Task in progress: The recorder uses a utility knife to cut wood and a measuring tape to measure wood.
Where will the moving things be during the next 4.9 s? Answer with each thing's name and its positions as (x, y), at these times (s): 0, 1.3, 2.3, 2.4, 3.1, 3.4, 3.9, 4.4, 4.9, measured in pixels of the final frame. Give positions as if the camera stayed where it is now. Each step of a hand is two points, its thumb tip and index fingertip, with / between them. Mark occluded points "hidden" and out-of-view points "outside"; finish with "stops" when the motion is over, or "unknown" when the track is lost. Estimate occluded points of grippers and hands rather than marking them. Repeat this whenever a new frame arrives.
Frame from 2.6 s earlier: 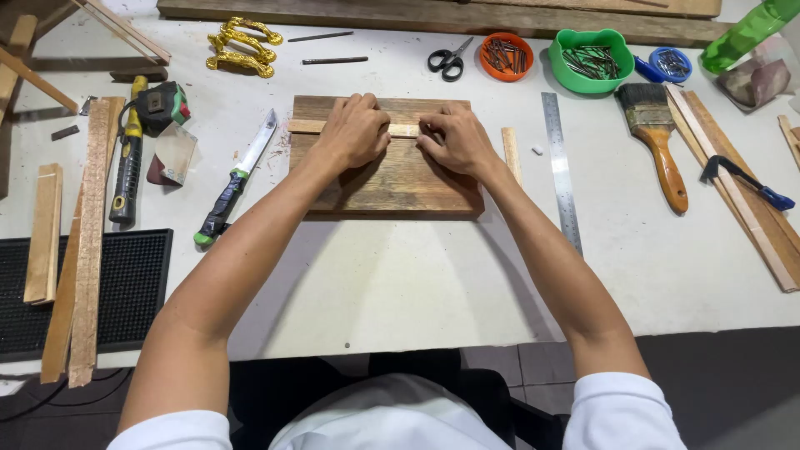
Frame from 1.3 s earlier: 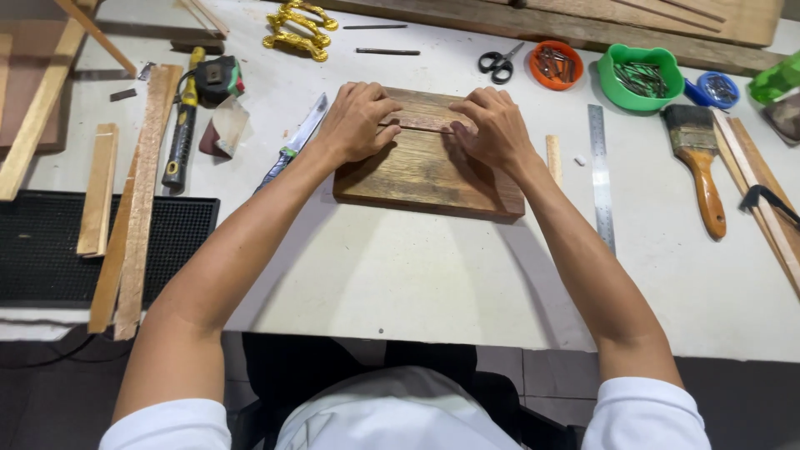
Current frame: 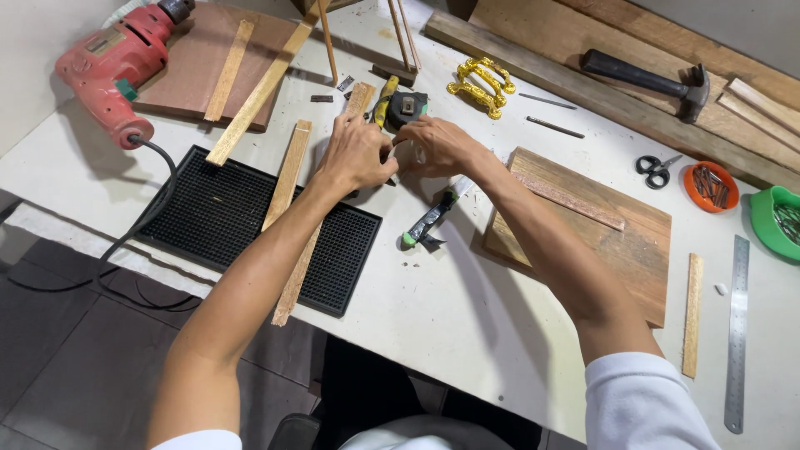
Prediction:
short thin wooden strip: (562, 200) (562, 200) (551, 194) (549, 191) (550, 192) (567, 191) (558, 189) (561, 194) (586, 197)
piece of sandpaper: (405, 155) (606, 207) (591, 207) (590, 205) (595, 204) (557, 190) (601, 200) (582, 199) (585, 202)
left hand: (388, 163)/(384, 155) (599, 210)/(615, 202) (576, 207)/(601, 213) (577, 208)/(596, 214) (588, 214)/(602, 217) (555, 202)/(565, 204) (594, 208)/(611, 216) (572, 208)/(594, 207) (582, 213)/(592, 203)
right hand: (410, 177)/(398, 141) (626, 218)/(629, 210) (612, 218)/(614, 210) (608, 218)/(611, 211) (610, 217)/(612, 206) (611, 214)/(611, 206) (621, 218)/(623, 197) (604, 218)/(607, 205) (587, 232)/(592, 217)

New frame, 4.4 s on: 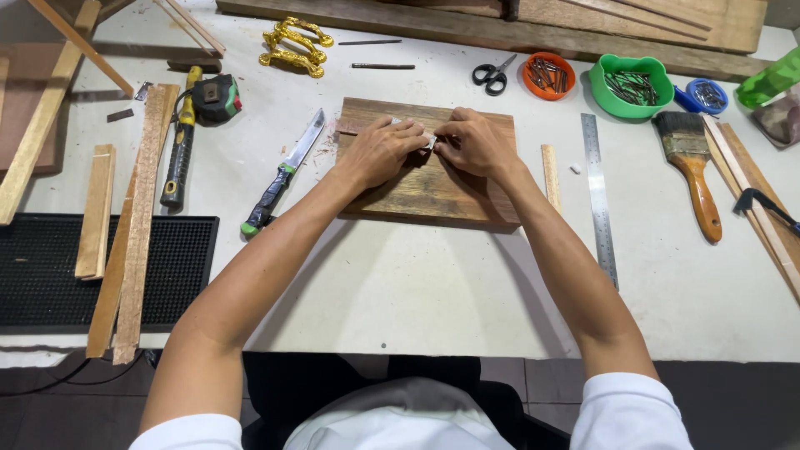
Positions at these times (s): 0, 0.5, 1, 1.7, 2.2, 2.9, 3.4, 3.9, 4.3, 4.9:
short thin wooden strip: (402, 135) (421, 132) (415, 143) (412, 151) (410, 147) (412, 150) (411, 145) (415, 150) (416, 146) (414, 133)
piece of sandpaper: (415, 135) (415, 137) (415, 158) (415, 122) (414, 156) (414, 115) (414, 158) (420, 105) (419, 118) (413, 146)
left hand: (406, 147)/(426, 139) (413, 149)/(419, 136) (401, 165)/(415, 151) (404, 129)/(415, 126) (403, 166)/(412, 157) (405, 125)/(411, 122) (404, 170)/(415, 159) (409, 107)/(413, 108) (414, 134)/(413, 129) (404, 151)/(408, 147)
right hand: (439, 147)/(439, 133) (424, 167)/(426, 150) (420, 175)/(420, 110) (414, 188)/(425, 102) (415, 193)/(414, 122) (416, 194)/(428, 105) (416, 190)/(412, 117) (419, 193)/(433, 102) (421, 191)/(426, 106) (419, 184)/(420, 151)

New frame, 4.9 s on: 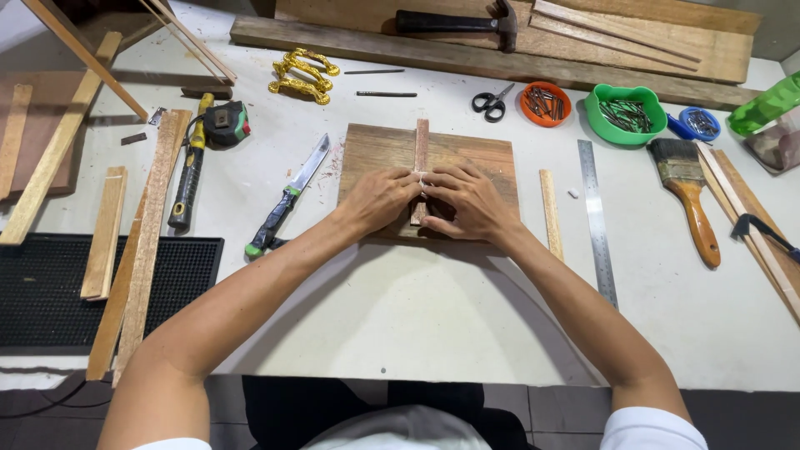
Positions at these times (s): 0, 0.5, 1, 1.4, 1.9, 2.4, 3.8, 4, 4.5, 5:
short thin wooden strip: (420, 170) (429, 140) (428, 146) (422, 165) (426, 166) (421, 165) stops
piece of sandpaper: (419, 183) (428, 152) (427, 164) (421, 201) (428, 156) (421, 169) (419, 164) (415, 187) (424, 143) (423, 153)
left hand: (410, 187)/(414, 183) (423, 158)/(421, 158) (417, 174)/(414, 173) (414, 204)/(421, 195) (417, 158)/(421, 156) (414, 177)/(421, 174) (410, 171)/(420, 164) (406, 197)/(414, 188) (417, 148)/(424, 142) (418, 162)/(425, 153)
right hand: (424, 221)/(426, 188) (424, 193)/(434, 163) (426, 199)/(439, 176) (427, 221)/(425, 161) (424, 214)/(436, 125) (422, 213)/(429, 139) (418, 216)/(425, 144) (416, 216)/(422, 142) (422, 218)/(440, 128) (421, 215)/(433, 133)

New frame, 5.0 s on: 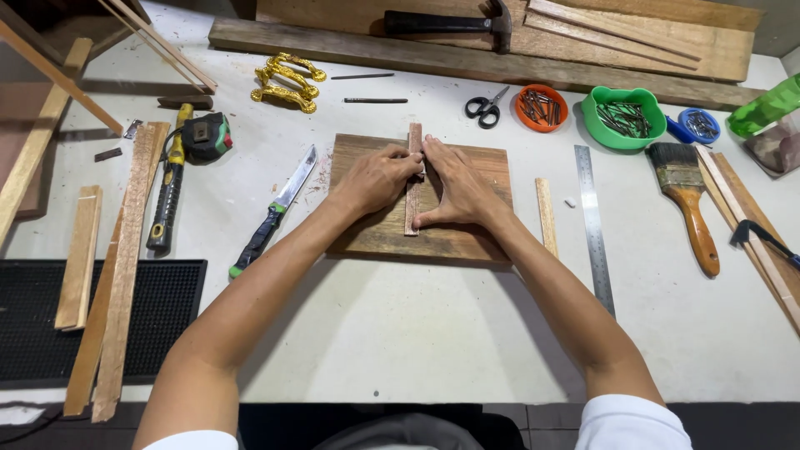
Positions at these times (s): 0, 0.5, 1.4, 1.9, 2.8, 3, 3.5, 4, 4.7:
piece of sandpaper: (418, 166) (411, 200) (418, 173) (411, 207) (418, 176) (418, 208) (419, 162) (422, 173) (419, 211)
left hand: (413, 176)/(419, 165) (403, 208)/(409, 199) (415, 187)/(420, 174) (404, 219)/(410, 210) (413, 186)/(419, 180) (411, 216)/(417, 209) (413, 174)/(419, 167) (415, 184)/(424, 175) (410, 224)/(418, 215)
right hand: (416, 233)/(428, 143) (411, 241)/(418, 155) (416, 239)/(431, 147) (412, 239)/(418, 157) (416, 236)/(424, 153) (415, 236)/(422, 157) (417, 236)/(431, 146) (417, 235)/(426, 153) (420, 234)/(420, 190)

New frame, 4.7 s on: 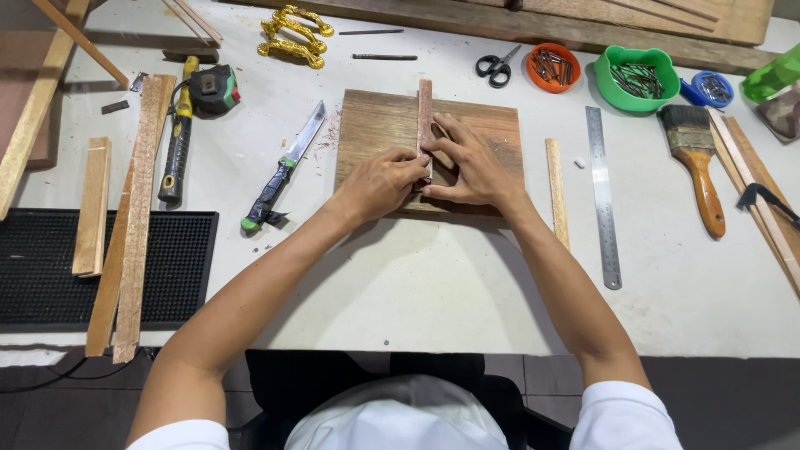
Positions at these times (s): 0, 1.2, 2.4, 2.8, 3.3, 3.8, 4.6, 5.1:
short thin wooden strip: (425, 134) (422, 129) (414, 129) (407, 129) (407, 129) (407, 129) (407, 129) (422, 127)
piece of sandpaper: (425, 167) (422, 163) (416, 172) (378, 126) (268, 102) (263, 123) stops
left hand: (416, 181)/(424, 172) (412, 173)/(420, 164) (405, 183)/(416, 176) (371, 130)/(370, 125) (262, 101)/(253, 76) (263, 126)/(250, 124) (339, 127)/(331, 119) (419, 151)/(401, 138)
right hand: (425, 192)/(426, 147) (419, 189)/(422, 141) (420, 192)/(419, 145) (390, 131)/(395, 130) (288, 107)/(283, 100) (282, 123)/(285, 117) (367, 119)/(373, 115) (435, 151)/(432, 144)

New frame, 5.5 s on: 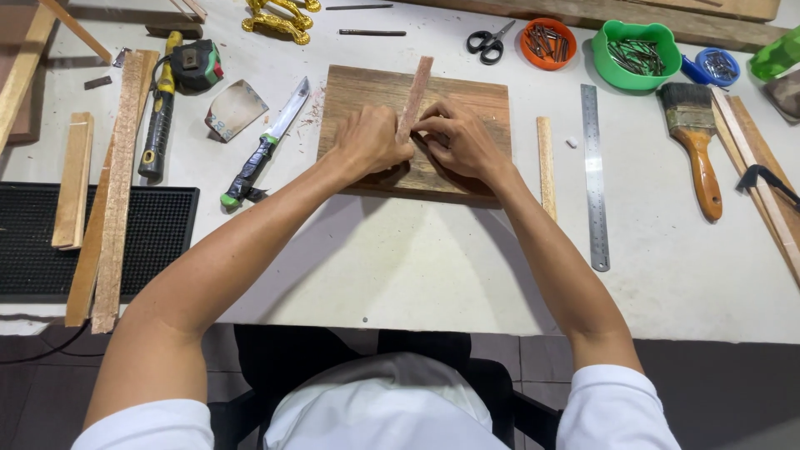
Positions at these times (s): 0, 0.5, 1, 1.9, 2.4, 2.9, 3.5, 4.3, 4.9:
short thin wooden strip: (411, 106) (405, 117) (390, 106) (357, 113) (390, 88) (404, 76) (376, 101) (47, 147) (23, 154)
left hand: (400, 147)/(387, 146) (388, 110)/(391, 118) (368, 88)/(367, 85) (373, 124)/(376, 103) (389, 97)/(403, 76) (396, 79)/(406, 75) (380, 99)/(382, 94) (79, 143)/(72, 131) (50, 136)/(47, 136)
right hand: (427, 142)/(414, 129) (422, 129)/(422, 106) (406, 129)/(415, 111) (370, 106)/(374, 103) (449, 106)/(453, 90) (462, 96)/(465, 90) (441, 75)/(441, 72) (125, 120)/(87, 75) (78, 173)/(51, 123)

